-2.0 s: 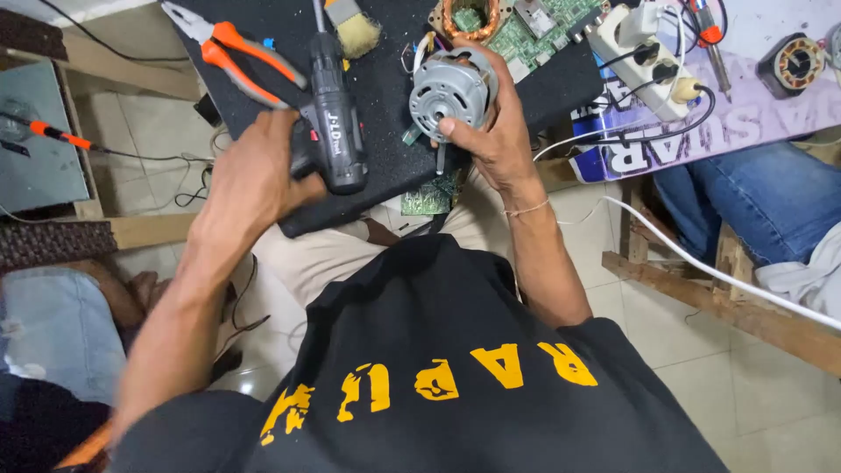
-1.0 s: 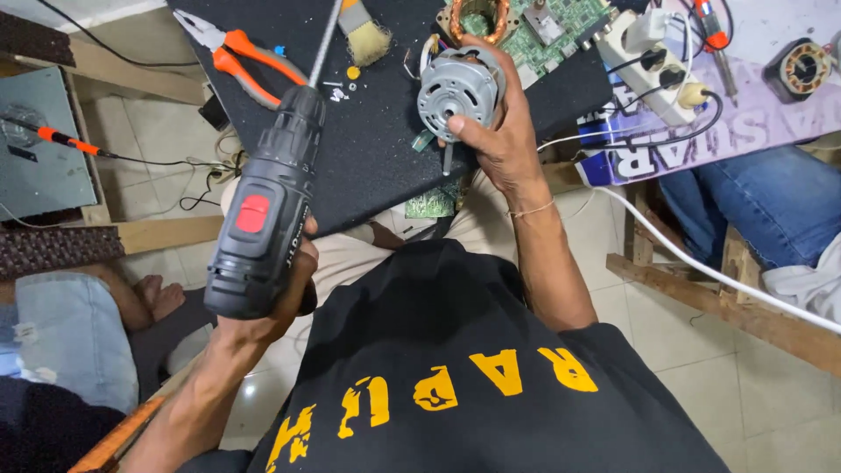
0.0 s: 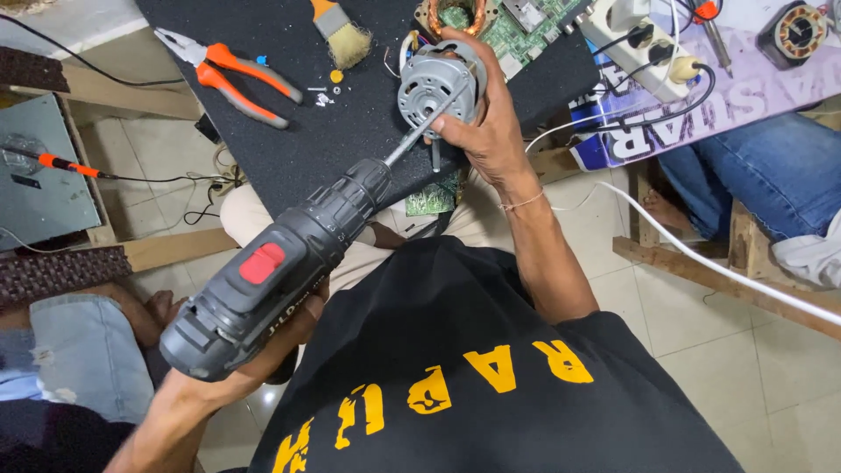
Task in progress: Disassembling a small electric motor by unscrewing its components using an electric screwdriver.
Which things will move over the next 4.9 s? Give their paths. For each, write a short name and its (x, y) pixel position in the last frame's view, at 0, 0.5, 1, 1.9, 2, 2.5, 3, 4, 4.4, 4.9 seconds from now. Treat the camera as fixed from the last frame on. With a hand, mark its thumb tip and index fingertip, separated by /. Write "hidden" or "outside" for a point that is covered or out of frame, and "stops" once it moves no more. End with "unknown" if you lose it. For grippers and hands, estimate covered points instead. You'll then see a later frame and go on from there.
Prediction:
black cordless drill: (273, 269) (276, 268) (277, 267) (292, 266) (285, 266) (276, 254) (281, 257) (173, 244) (280, 167) (278, 131)
silver electric motor: (440, 89) (445, 89) (446, 87) (449, 90) (451, 93) (457, 89) (457, 90) (460, 97) (456, 111) (457, 99)
left hand: (319, 305)/(332, 279) (315, 314)/(332, 288) (315, 311)/(332, 291) (330, 291)/(284, 319) (311, 294)/(292, 312) (318, 304)/(290, 322) (300, 313)/(325, 285) (263, 271)/(279, 256) (342, 188)/(335, 174) (340, 136)/(325, 121)
right hand: (433, 121)/(446, 33) (438, 119)/(456, 32) (435, 117)/(456, 31) (436, 123)/(460, 41) (437, 124)/(461, 41) (438, 121)/(468, 40) (437, 123)/(468, 43) (448, 127)/(466, 48) (469, 115)/(429, 84) (489, 77)/(422, 74)

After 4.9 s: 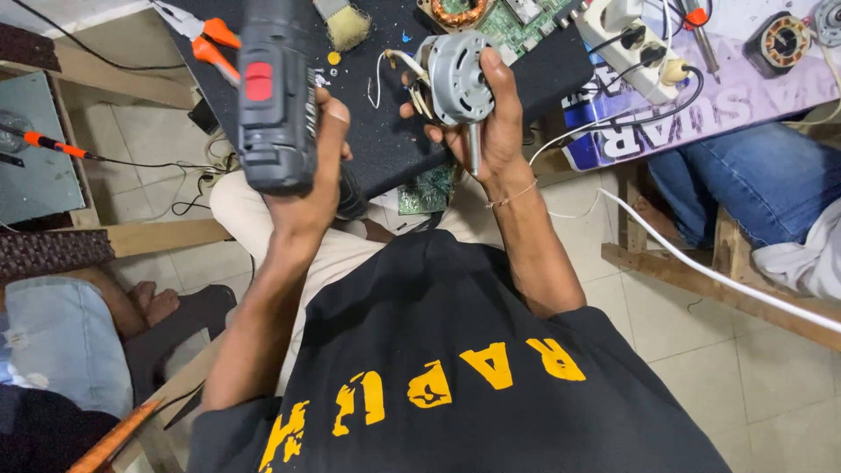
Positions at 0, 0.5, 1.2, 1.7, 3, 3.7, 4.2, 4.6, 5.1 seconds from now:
black cordless drill: (276, 95) (283, 83) (337, 119) (390, 123) (379, 77) stops
silver electric motor: (455, 80) (449, 63) (444, 73) (449, 73) (474, 66) (473, 64) (462, 68) stops
small silver screw: (318, 75) (318, 75) (318, 75) (318, 75) (323, 81) (394, 118) hidden hidden hidden
left hand: (338, 107)/(323, 92) (317, 120)/(282, 108) (342, 168)/(302, 124) (379, 171)/(347, 116) (336, 73)/(331, 71) (453, 90)/(455, 75) (439, 95)/(439, 89) (442, 100)/(445, 87) (443, 104)/(441, 100)
right hand: (487, 57)/(421, 55) (485, 46)/(418, 48) (474, 54)/(414, 53) (482, 50)/(425, 49) (515, 47)/(440, 54) (506, 45)/(454, 43) (497, 49)/(446, 35) (498, 53)/(448, 36) (491, 60)/(451, 38)

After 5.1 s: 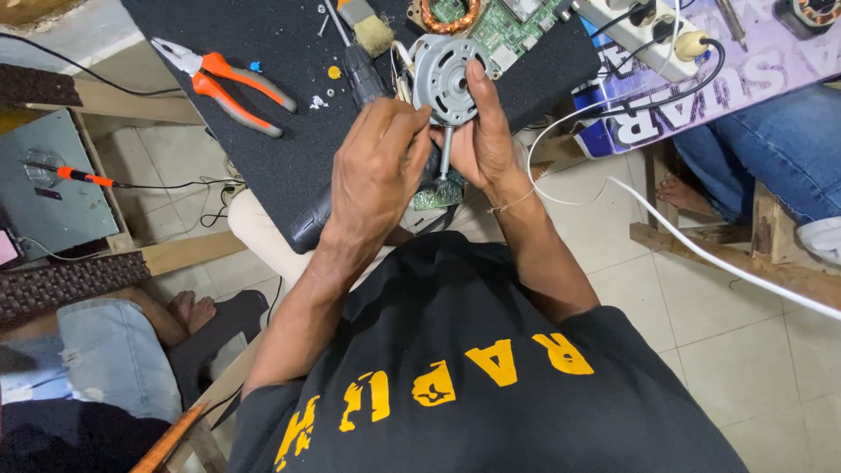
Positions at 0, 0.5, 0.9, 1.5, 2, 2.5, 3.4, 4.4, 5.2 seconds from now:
silver electric motor: (447, 80) (446, 80) (446, 83) (450, 127) (440, 139) (425, 154) (443, 104) (473, 96) (436, 96)
small silver screw: hidden hidden hidden hidden hidden hidden (347, 153) (413, 141) hidden
left hand: (425, 121)/(422, 118) (438, 128)/(429, 119) (411, 127)/(407, 129) (475, 177)/(409, 126) (468, 168)/(389, 157) (460, 166)/(391, 137) (365, 165)/(374, 108) (418, 144)/(418, 129) (405, 125)/(406, 120)
right hand: (474, 68)/(433, 46) (474, 67)/(433, 44) (471, 74)/(434, 47) (513, 122)/(464, 75) (503, 126)/(445, 92) (437, 148)/(409, 100) (485, 43)/(444, 62) (504, 31)/(448, 56) (503, 52)/(436, 53)

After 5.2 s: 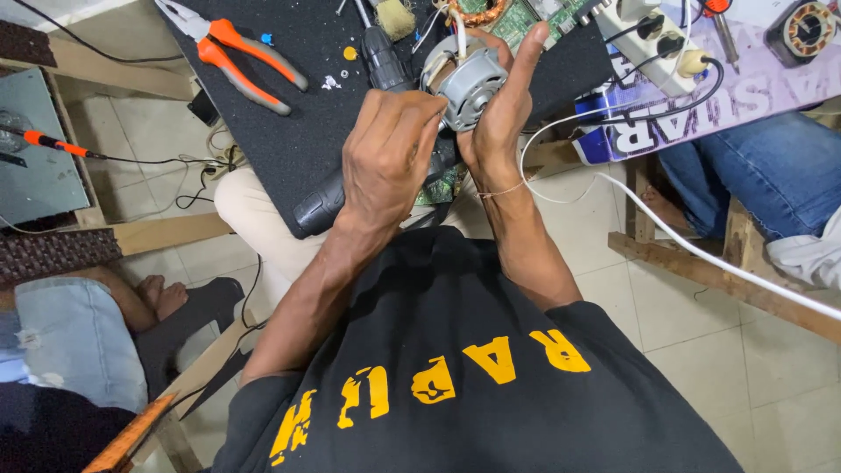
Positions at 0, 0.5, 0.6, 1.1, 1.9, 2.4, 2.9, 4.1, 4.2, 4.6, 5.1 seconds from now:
black cordless drill: (386, 71) (386, 71) (386, 71) (386, 71) (386, 71) (386, 71) (423, 168) (390, 118) stops
silver electric motor: (465, 83) (469, 82) (470, 82) (471, 84) (473, 84) (502, 103) (500, 97) (495, 83) stops
left hand: (436, 108)/(439, 103) (436, 109)/(448, 96) (437, 109)/(449, 93) (438, 107)/(451, 89) (415, 107)/(424, 92) (449, 119)/(419, 99) (424, 95)/(414, 89) (488, 125)/(469, 121) (486, 123)/(466, 120) (482, 113)/(463, 108) (473, 107)/(456, 102)
right hand: (540, 44)/(467, 39) (542, 41)/(471, 39) (541, 40)/(472, 37) (539, 44)/(474, 39) (538, 49)/(482, 44) (559, 60)/(507, 50) (562, 60)/(508, 45) (559, 61)/(513, 34) stops

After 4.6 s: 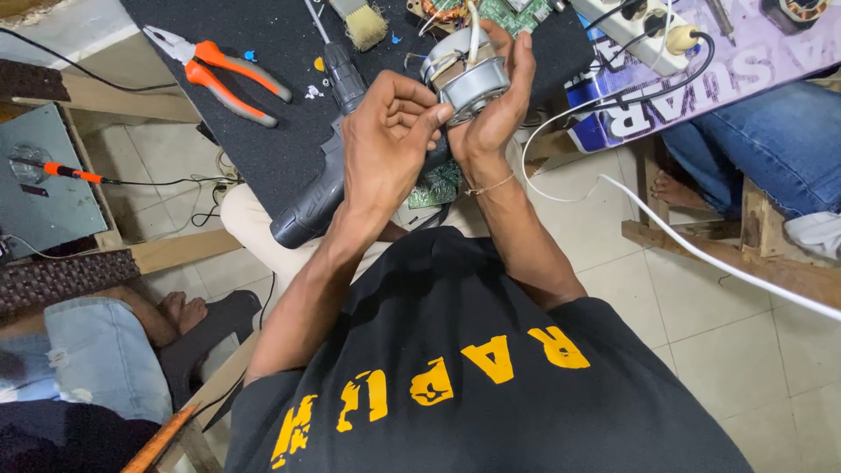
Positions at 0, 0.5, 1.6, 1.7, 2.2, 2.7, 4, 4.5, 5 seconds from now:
left hand: (449, 107)/(431, 102) (441, 101)/(424, 98) (473, 118)/(443, 88) (470, 117)/(443, 92) (451, 105)/(429, 84) (443, 98)/(418, 73) (454, 112)/(434, 54) (444, 105)/(427, 46) (448, 97)/(431, 46)
right hand: (527, 47)/(483, 27) (523, 45)/(478, 27) (526, 41)/(472, 39) (523, 40)/(471, 38) (520, 38)/(470, 29) (496, 49)/(466, 26) (508, 48)/(476, 38) (515, 41)/(471, 29) (510, 44)/(473, 31)

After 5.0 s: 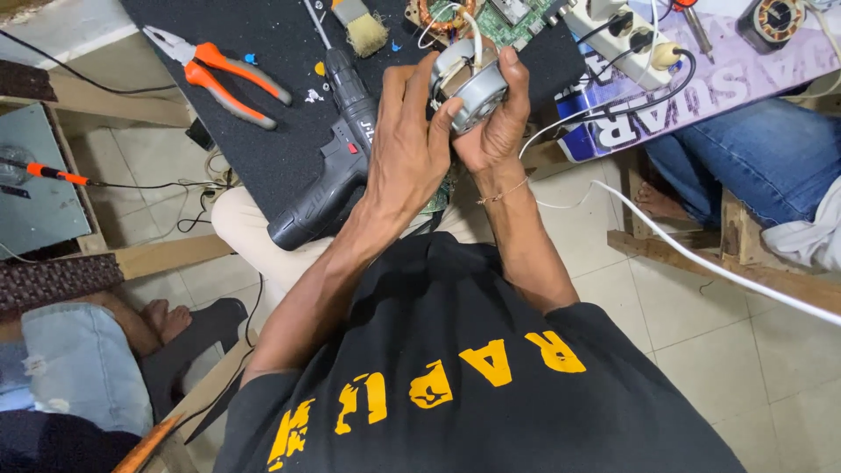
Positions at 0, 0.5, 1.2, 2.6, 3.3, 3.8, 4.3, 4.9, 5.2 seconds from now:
silver electric motor: (469, 83) (467, 81) (460, 87) (423, 94) (432, 87) stops
left hand: (452, 102)/(436, 53) (448, 90)/(432, 52) (442, 98)/(437, 63) (362, 129)/(361, 90) (289, 36)/(283, 23) (318, 3)/(299, 4) unknown
right hand: (510, 55)/(474, 42) (507, 53)/(473, 39) (484, 97)/(464, 42) (460, 94)/(413, 44) (472, 85)/(420, 50) (470, 83)/(411, 50) (470, 86)/(412, 49) (459, 91)/(416, 68) (460, 93)/(421, 69)

